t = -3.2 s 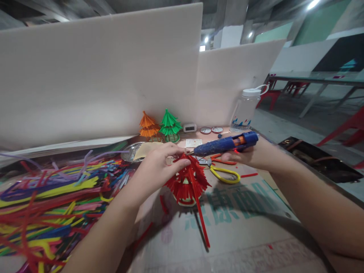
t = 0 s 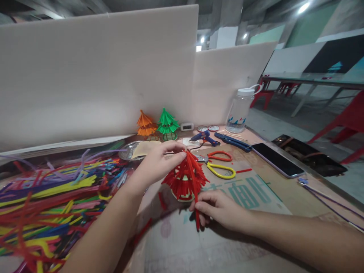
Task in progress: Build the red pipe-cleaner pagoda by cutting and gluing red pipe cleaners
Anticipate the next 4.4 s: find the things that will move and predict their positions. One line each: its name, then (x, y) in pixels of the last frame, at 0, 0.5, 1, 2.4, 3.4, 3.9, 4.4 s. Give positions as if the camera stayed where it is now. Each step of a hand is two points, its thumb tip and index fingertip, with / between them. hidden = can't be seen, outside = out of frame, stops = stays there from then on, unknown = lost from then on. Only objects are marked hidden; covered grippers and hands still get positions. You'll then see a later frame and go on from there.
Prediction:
scissors with yellow and red handles: (213, 163) (213, 163) (213, 163) (213, 163) (213, 163) (225, 157) (242, 149)
red pipe-cleaner pagoda: (185, 176) (187, 176) (189, 177) (177, 166) (182, 166) stops
left hand: (185, 152)/(187, 154) (186, 156)/(188, 153) (189, 155)/(188, 156) (180, 144)/(178, 144) (171, 142)/(167, 147) (165, 162)/(161, 161) (183, 182)/(180, 178)
right hand: (191, 203)/(191, 214) (192, 205)/(196, 218) (192, 210)/(197, 225) (185, 160)/(189, 163) unknown

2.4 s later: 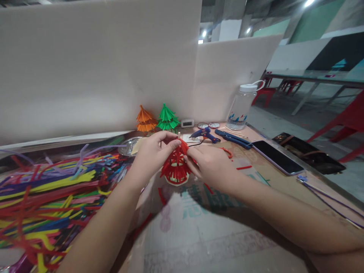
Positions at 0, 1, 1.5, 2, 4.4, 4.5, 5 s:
scissors with yellow and red handles: (226, 152) (226, 152) (235, 149) (243, 146) (227, 172) stops
red pipe-cleaner pagoda: (177, 162) (182, 162) (182, 162) (182, 162) (183, 159) stops
left hand: (180, 140)/(178, 140) (171, 137)/(168, 143) (164, 158)/(161, 157) (182, 178)/(179, 174) (178, 175)/(172, 179) stops

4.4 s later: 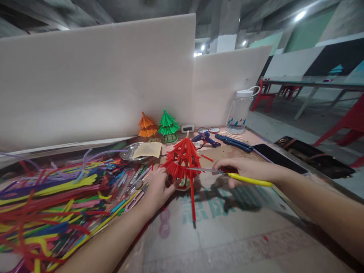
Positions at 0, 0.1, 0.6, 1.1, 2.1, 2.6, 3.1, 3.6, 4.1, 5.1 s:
scissors with yellow and red handles: (226, 174) (226, 176) (224, 176) (231, 168) hidden hidden (219, 171) (211, 170) stops
left hand: (178, 179)/(172, 184) (178, 179)/(172, 183) (179, 180)/(173, 182) (169, 180)/(169, 177) (174, 163)/(174, 167) (167, 158)/(160, 162) (176, 164)/(172, 150) (176, 165)/(174, 152) (176, 164)/(174, 153) (176, 165)/(175, 155)
right hand: (224, 187)/(213, 176) (224, 189)/(215, 178) (223, 184)/(216, 179) (227, 180)/(217, 169) unknown

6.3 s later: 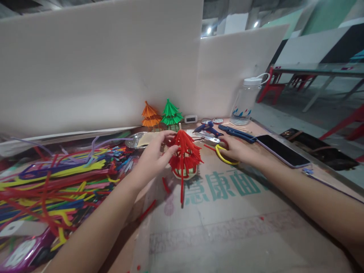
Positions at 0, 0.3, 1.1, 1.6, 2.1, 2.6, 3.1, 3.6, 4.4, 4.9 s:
scissors with yellow and red handles: (218, 145) (218, 147) (223, 149) (223, 149) (223, 149) (223, 149) (223, 149) (224, 149) (238, 96) hidden
red pipe-cleaner pagoda: (184, 154) (183, 155) (179, 157) (180, 157) (180, 156) (178, 156) (178, 156) (176, 154) (179, 159) (182, 149)
left hand: (176, 146)/(176, 135) (178, 145)/(176, 134) (179, 146)/(176, 133) (183, 149)/(178, 133) (174, 143)/(176, 131) (150, 130)/(146, 147) (163, 149)/(155, 154) (157, 174)/(161, 172) (167, 178)/(172, 172) (178, 163)/(180, 155)
right hand: (218, 150)/(217, 140) (216, 142)/(217, 146) (187, 157)/(188, 164) (185, 160)/(187, 166) (188, 152)/(192, 160) (217, 131)/(229, 135) unknown

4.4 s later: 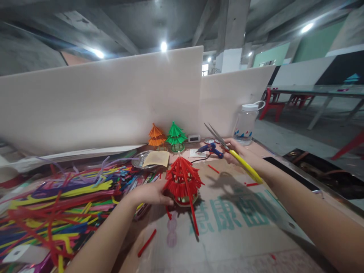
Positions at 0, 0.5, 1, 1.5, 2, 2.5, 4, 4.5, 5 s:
scissors with yellow and red handles: (229, 149) (222, 159) (219, 175) (209, 174) (213, 172) (213, 173) (230, 175) (228, 177) (229, 171)
red pipe-cleaner pagoda: (183, 180) (186, 170) (187, 168) (190, 169) (190, 169) (191, 170) (187, 166) stops
left hand: (171, 202)/(176, 194) (181, 185)/(183, 176) (188, 187)/(188, 175) (188, 187)/(189, 172) (188, 185)/(189, 174) (188, 187)/(187, 175) (187, 186)/(184, 173) (176, 165)/(172, 171) (186, 165)/(184, 174)
right hand: (219, 156)/(219, 147) (223, 167)/(217, 160) (227, 186)/(222, 180) (223, 184)/(215, 181) (221, 178)/(220, 177) (220, 181)/(214, 182) (230, 180)/(228, 170) (218, 170)/(219, 172) (184, 148)/(183, 145)

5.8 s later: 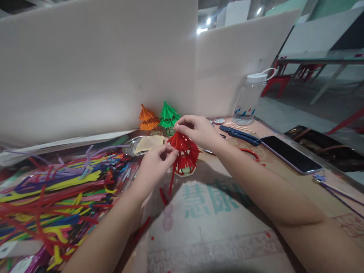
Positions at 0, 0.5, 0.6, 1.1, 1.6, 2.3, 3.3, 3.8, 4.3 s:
scissors with yellow and red handles: (230, 155) (230, 155) (230, 155) (230, 155) (230, 155) (230, 155) (229, 159) (232, 158) (222, 159)
red pipe-cleaner pagoda: (184, 152) (191, 151) (192, 151) (192, 150) (190, 154) (191, 154) stops
left hand: (177, 151)/(177, 155) (186, 165)/(183, 166) (187, 166)/(184, 158) (180, 174)/(181, 171) (181, 154)/(178, 154) (181, 157)/(178, 158) (178, 158)/(177, 157) (179, 157)/(180, 160) (182, 158)/(182, 159)
right hand: (174, 127)/(174, 131) (184, 124)/(183, 126) (184, 124)/(183, 127) (187, 121)/(186, 125) (180, 127)/(180, 130) (180, 127)/(181, 131) (231, 160)/(225, 153) (235, 163)/(229, 154) (218, 161)/(212, 145)

